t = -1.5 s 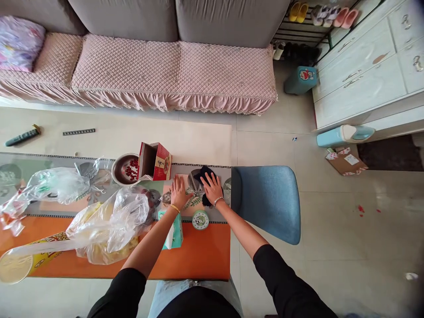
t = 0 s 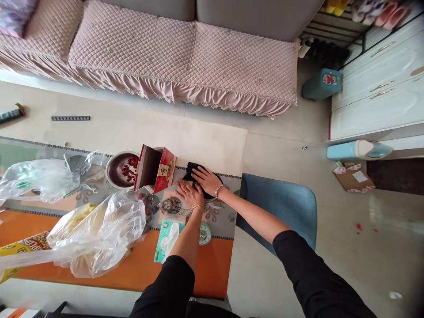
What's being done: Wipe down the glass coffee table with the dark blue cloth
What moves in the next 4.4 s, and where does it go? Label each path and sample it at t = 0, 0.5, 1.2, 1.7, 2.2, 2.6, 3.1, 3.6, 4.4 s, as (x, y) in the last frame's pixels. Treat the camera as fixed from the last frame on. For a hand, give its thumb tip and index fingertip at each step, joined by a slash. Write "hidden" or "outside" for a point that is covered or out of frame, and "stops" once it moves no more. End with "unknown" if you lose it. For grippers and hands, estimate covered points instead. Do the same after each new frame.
dark blue cloth: (199, 177) (184, 138) (211, 183) (218, 161) (217, 178) (219, 158) (212, 192) (216, 208) (216, 161)
right hand: (198, 181)/(190, 173) (183, 137)/(177, 128) (212, 184)/(206, 174) (216, 166)/(214, 155) (215, 176)/(215, 166) (215, 156)/(216, 146) (209, 195)/(206, 184) (212, 209)/(209, 197) (213, 159)/(214, 148)

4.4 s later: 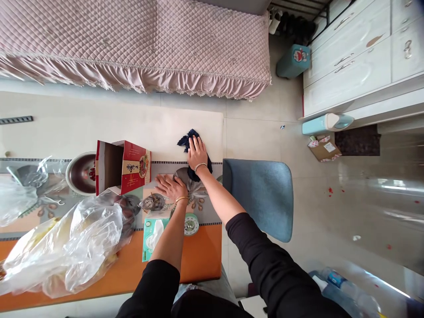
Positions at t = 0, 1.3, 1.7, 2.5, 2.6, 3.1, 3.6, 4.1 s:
dark blue cloth: (193, 150) (194, 143) (188, 125) (181, 127) (192, 126) (213, 134) (207, 189) (205, 197)
right hand: (190, 149)/(190, 137) (188, 141)/(190, 129) (180, 118)/(184, 107) (176, 123)/(176, 112) (188, 122)/(189, 111) (209, 131)/(212, 121) (204, 191)/(201, 179) (200, 197)/(196, 186)

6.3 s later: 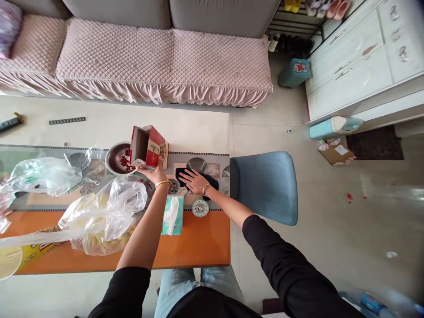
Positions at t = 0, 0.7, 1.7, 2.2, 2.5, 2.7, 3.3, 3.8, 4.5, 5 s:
dark blue cloth: (195, 181) (200, 181) (199, 176) (198, 173) (198, 173) (212, 187) (204, 187) (194, 188) (199, 195) (189, 221)
open red cardboard box: (149, 148) (185, 124) (213, 124) stops
teal tissue pack: (173, 216) (173, 216) (173, 216) (172, 210) (175, 213) (202, 174) (216, 159) (212, 159) stops
small round green-and-white container: (200, 208) (200, 208) (200, 208) (200, 208) (200, 208) (200, 208) (200, 208) (200, 208) (168, 204) (211, 181)
left hand: (159, 158)/(139, 158) (185, 135)/(174, 130) (202, 183)/(193, 168) (181, 218)/(164, 206) (181, 224)/(162, 206) (199, 190)/(197, 167) (208, 167)/(221, 151) (192, 196)/(191, 182) (174, 209)/(166, 196) (210, 189)/(214, 174)

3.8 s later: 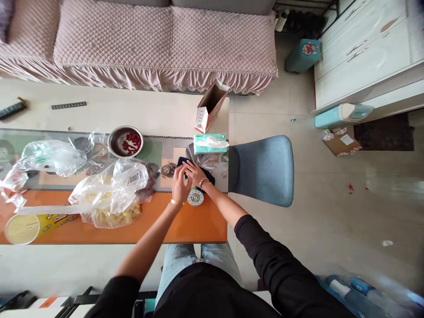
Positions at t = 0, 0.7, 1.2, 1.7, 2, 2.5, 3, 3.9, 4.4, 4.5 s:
dark blue cloth: (193, 171) (198, 178) (189, 203) (212, 186) (221, 192) (199, 209) (213, 198) (198, 199) (171, 208) (171, 208)
small round green-and-white container: (195, 197) (168, 185) (210, 165) (206, 162) stops
left hand: (191, 177)/(190, 162) (174, 189)/(166, 177) (209, 172)/(213, 157) (199, 173)/(200, 159) (168, 207)/(166, 195) (176, 224)/(174, 210) (174, 244)/(178, 228) (173, 242)/(177, 230) (116, 228)/(94, 226) (105, 219)/(63, 223)
right hand: (187, 173)/(181, 166) (194, 180)/(192, 169) (180, 206)/(176, 201) (209, 185)/(203, 176) (221, 192)/(224, 182) (197, 208)/(193, 198) (210, 198)/(210, 187) (192, 199)/(195, 188) (167, 210)/(162, 199) (168, 211)/(163, 200)

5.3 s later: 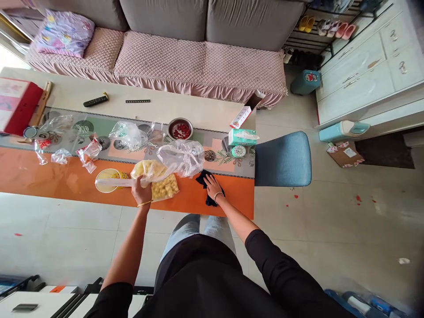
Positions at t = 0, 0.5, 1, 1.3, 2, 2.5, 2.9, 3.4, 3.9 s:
plastic bag of yellow snacks: (156, 179) (142, 212) (148, 216) (152, 213) (178, 204) (189, 205) (188, 205) (180, 208) (177, 210)
crumpled translucent plastic bag: (183, 157) (183, 157) (178, 156) (189, 148) (267, 162) (252, 162) (243, 162) (238, 166) (236, 164)
left hand: (151, 181)/(144, 176) (132, 217)/(123, 213) (138, 222)/(132, 218) (144, 219)/(138, 215) (173, 209)/(170, 204) (185, 210)/(181, 205) (186, 211)/(181, 206) (177, 214)/(172, 210) (173, 216)/(169, 211)
right hand: (209, 187)/(203, 178) (189, 167)/(185, 148) (183, 151)/(179, 150) (195, 145)/(195, 145) (276, 150)/(268, 152) unknown

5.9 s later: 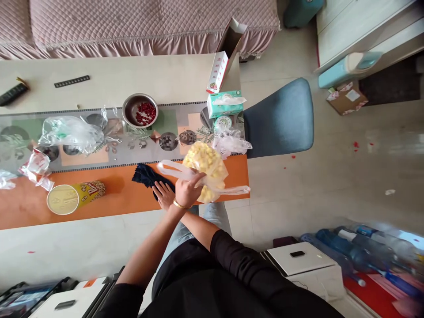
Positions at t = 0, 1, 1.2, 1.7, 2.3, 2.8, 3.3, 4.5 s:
dark blue cloth: hidden (150, 180) (146, 176) (168, 154) (194, 129) (187, 102) (169, 158) (166, 104)
plastic bag of yellow snacks: (205, 170) (222, 180) stops
small brownish trinket: (187, 138) (187, 138) (187, 138) (179, 137) (154, 191) stops
left hand: (199, 182)/(203, 175) (213, 175)/(226, 173) (191, 154)/(201, 146) (180, 140)/(184, 137) (157, 187)/(149, 183) (159, 188)/(152, 185) stops

